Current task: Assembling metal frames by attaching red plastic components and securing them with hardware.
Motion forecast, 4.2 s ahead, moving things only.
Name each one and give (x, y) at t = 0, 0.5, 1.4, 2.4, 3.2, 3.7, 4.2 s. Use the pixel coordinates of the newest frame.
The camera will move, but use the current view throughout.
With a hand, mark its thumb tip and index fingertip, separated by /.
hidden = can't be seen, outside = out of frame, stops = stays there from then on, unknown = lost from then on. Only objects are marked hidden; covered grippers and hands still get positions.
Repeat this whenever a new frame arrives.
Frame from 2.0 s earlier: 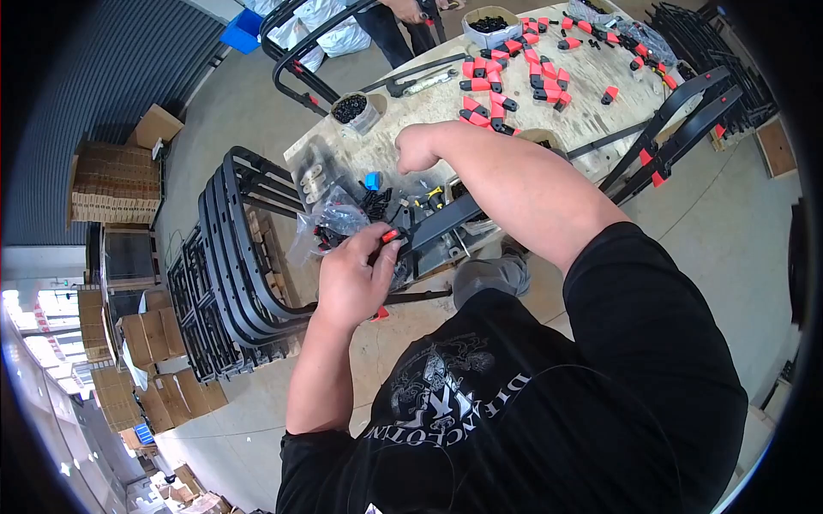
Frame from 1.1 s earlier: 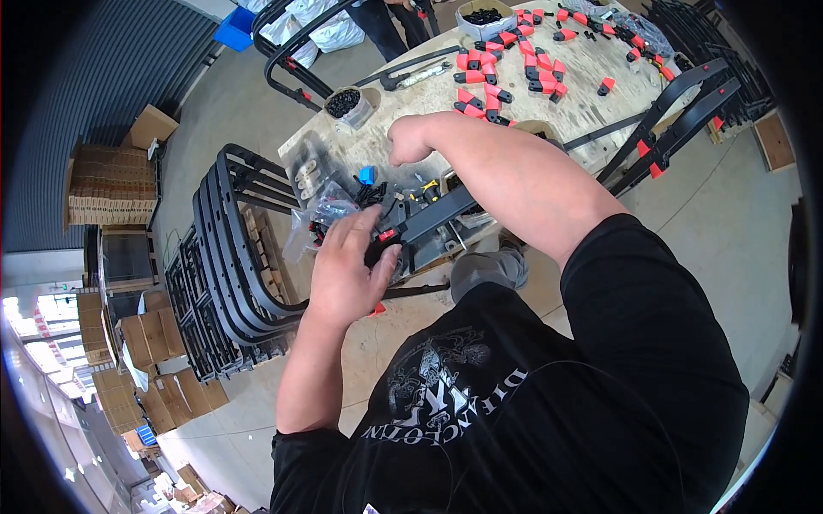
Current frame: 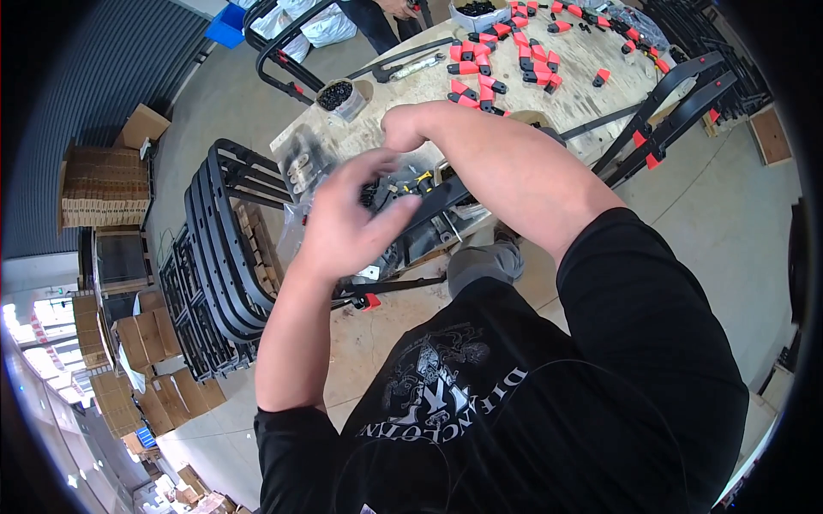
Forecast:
black metal frame with red fittings: (437, 200) (451, 195) (431, 206) (447, 216) (565, 228) (700, 156) (695, 125)
left hand: (408, 197)/(388, 153) (465, 216)/(435, 194) (385, 222)/(380, 223) (344, 269)/(339, 280) (439, 250)/(436, 281) (692, 150)/(693, 181) (702, 131)/(702, 155)
right hand: (386, 158)/(392, 142) (388, 163)/(392, 147) (390, 163)/(396, 147) (394, 183)/(404, 171) (670, 204)/(663, 209) unknown

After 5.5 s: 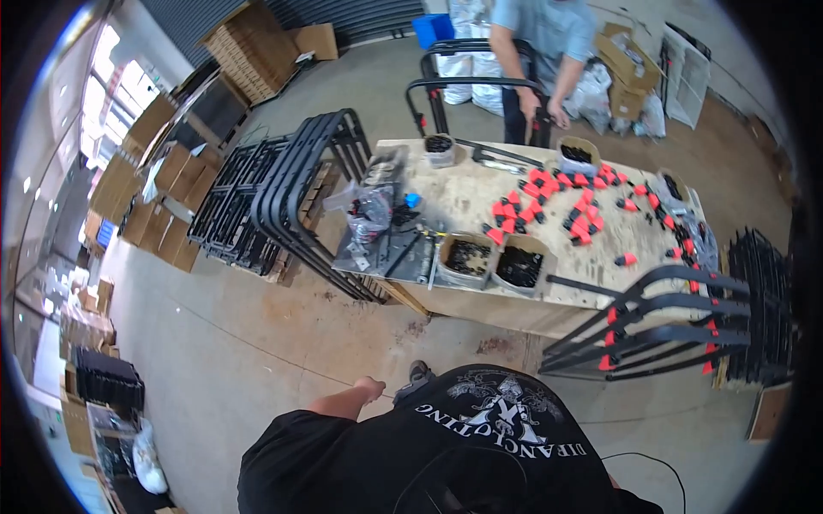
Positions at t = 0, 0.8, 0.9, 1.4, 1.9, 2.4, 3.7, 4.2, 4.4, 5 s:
black U-shaped metal frame: (274, 173) (261, 167) (257, 168) (221, 218) (250, 319) (308, 317) (343, 349) (441, 320) (445, 307) (441, 243)
left hand: (384, 384)/(379, 395) (265, 194)/(261, 197) (261, 194)/(257, 198) (241, 251)/(245, 264) (312, 332)/(322, 339) (384, 359)/(394, 347) (252, 346)/(257, 357) (318, 293)/(322, 305) (326, 276)/(329, 289) (357, 220)/(355, 234)
right hand: (554, 410)/(560, 406) (507, 374)/(519, 373) (507, 376)/(519, 374) (513, 391)/(523, 388) (527, 399)/(536, 395) (396, 335)/(396, 321) (457, 331)/(465, 325) (530, 316)/(543, 315) (528, 310)/(541, 309) (543, 264)/(548, 258)

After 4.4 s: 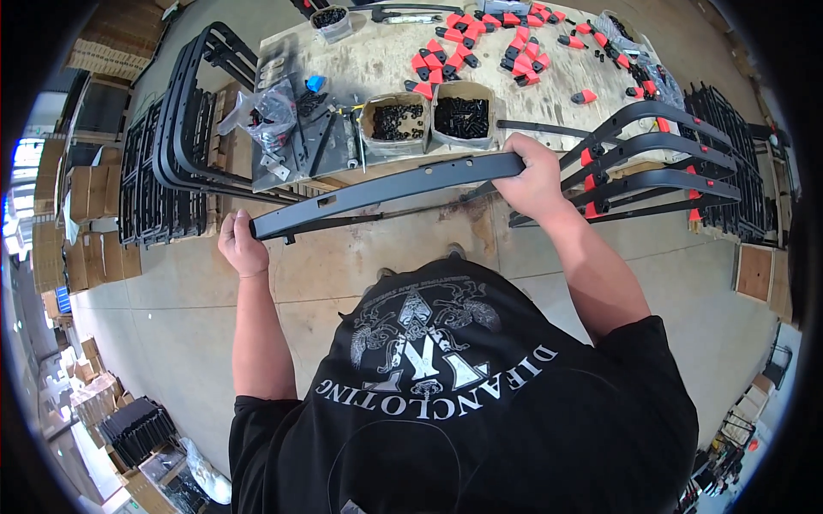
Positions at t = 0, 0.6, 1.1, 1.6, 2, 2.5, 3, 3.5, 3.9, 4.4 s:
black U-shaped metal frame: (386, 189) (337, 113) (340, 107) (364, 112) (355, 108) (349, 107) stops
handful of black bolts and nuts: hidden hidden hidden hidden hidden hidden hidden hidden (411, 145) (356, 26)
left hand: (238, 210)/(249, 222) (250, 130)/(255, 146) (251, 129)/(255, 143) (237, 136)/(243, 150) (236, 135)/(244, 149) stops
right hand: (494, 164)/(511, 161) (495, 107)/(500, 99) (494, 116)/(520, 111) (443, 118)/(447, 117) (443, 129)/(446, 129) (455, 127)/(455, 124) (448, 126)/(446, 122) (433, 101)/(430, 110) (393, 126)/(393, 133) (336, 25)/(352, 25)

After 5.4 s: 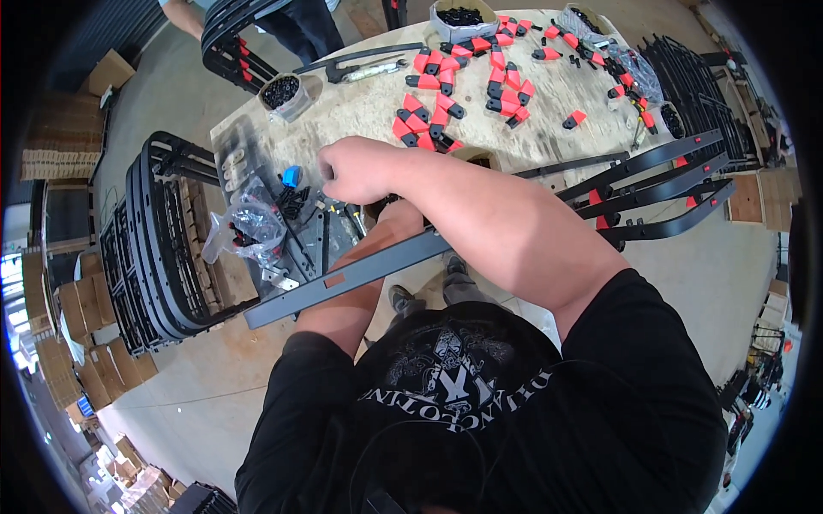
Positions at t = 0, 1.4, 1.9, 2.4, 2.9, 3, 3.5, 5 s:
black U-shaped metal frame: (392, 260) (392, 260) (392, 260) (392, 260) (379, 261) (380, 262) (367, 263) (382, 262)
handful of black bolts and nuts: (328, 171) (341, 159) (348, 169) (339, 124) (354, 126) (357, 125) (361, 126) (360, 97)
left hand: (500, 219)/(497, 211) (366, 287)/(374, 283) (290, 224)/(306, 216) (245, 151)/(260, 140) (326, 265)/(311, 257) (325, 264)/(311, 259) (329, 269)/(314, 264) (418, 172)/(424, 153)
right hand: (329, 191)/(331, 181) (342, 181)/(347, 168) (310, 144)/(327, 177) (320, 93)/(331, 115) (336, 114)/(333, 116) (342, 120)/(332, 119) (345, 117)/(337, 124) (348, 102)/(353, 99)

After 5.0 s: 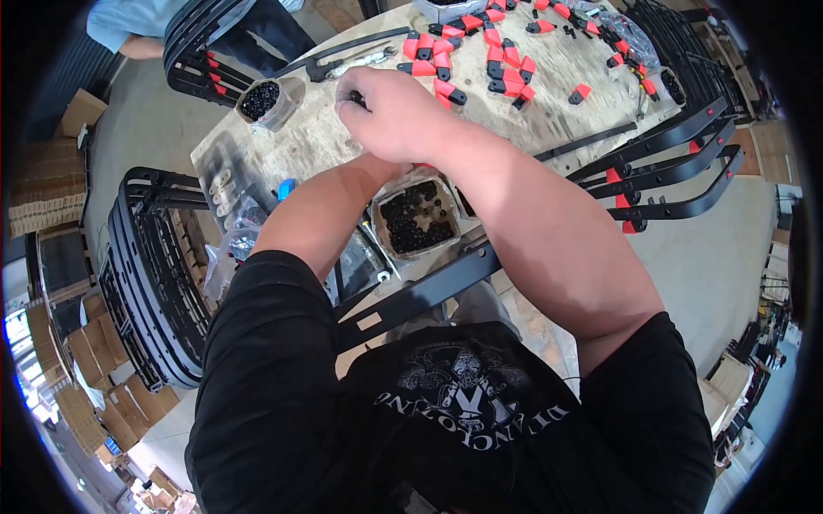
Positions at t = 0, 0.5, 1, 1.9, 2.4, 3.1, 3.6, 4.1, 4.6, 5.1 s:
red and black plastic hinge connector: hidden (417, 158) (328, 158) (363, 294) (376, 338) (420, 329) (514, 279) (537, 241) (537, 247) (537, 237)
red and black plastic hinge connector: hidden hidden (314, 205) (356, 288) (355, 279) (354, 264) stops
handful of black bolts and nuts: (356, 99) (362, 99) (363, 100) (316, 128) (335, 111) (652, 258) (577, 256) (564, 235) (560, 228) (554, 225)
left hand: (424, 169)/(428, 148) (410, 166)/(411, 143) (340, 174)/(322, 170) (359, 268)/(340, 265) (370, 315)/(379, 315) (404, 326)/(419, 313) (518, 263)/(517, 258) (533, 230)/(533, 223) (535, 237)/(533, 228) (532, 230)/(532, 220)
right hand: (344, 107)/(347, 102) (352, 110)/(354, 105) (352, 113)/(353, 105) (320, 138)/(321, 132) (329, 105)/(323, 109) (658, 228)/(655, 245) (577, 240)/(568, 237) (559, 216)/(551, 218) (553, 212)/(546, 212) (545, 206)/(542, 212)

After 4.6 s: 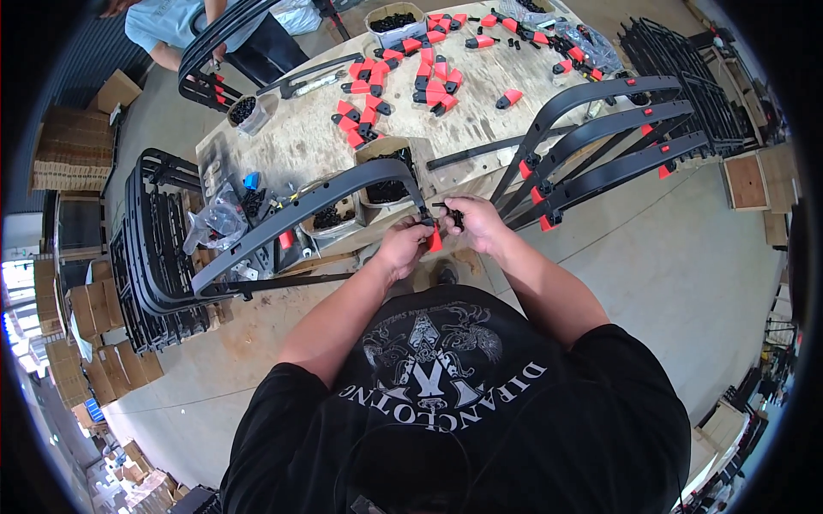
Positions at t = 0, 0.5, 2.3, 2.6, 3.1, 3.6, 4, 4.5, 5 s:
red and black plastic hinge connector: (432, 235) (432, 225) (424, 212) stops
handful of black bolts and nuts: (457, 218) (449, 215) (439, 237) (442, 239) (443, 243) hidden hidden hidden hidden
small black fastener: hidden hidden (421, 239) (415, 239) (401, 240) (408, 231) (408, 224) stops
left hand: (431, 226)/(433, 219) (429, 220)/(431, 211) (432, 240)/(432, 227) (426, 242)/(426, 231) (417, 238)/(418, 229) (409, 209)/(413, 222) (408, 202)/(408, 218) stops
right hand: (447, 202)/(442, 203) (439, 196)/(437, 202) (453, 190)/(420, 217) (444, 197)/(414, 221) (426, 228)/(423, 235) (429, 210)/(436, 203) (427, 208)/(435, 203) unknown

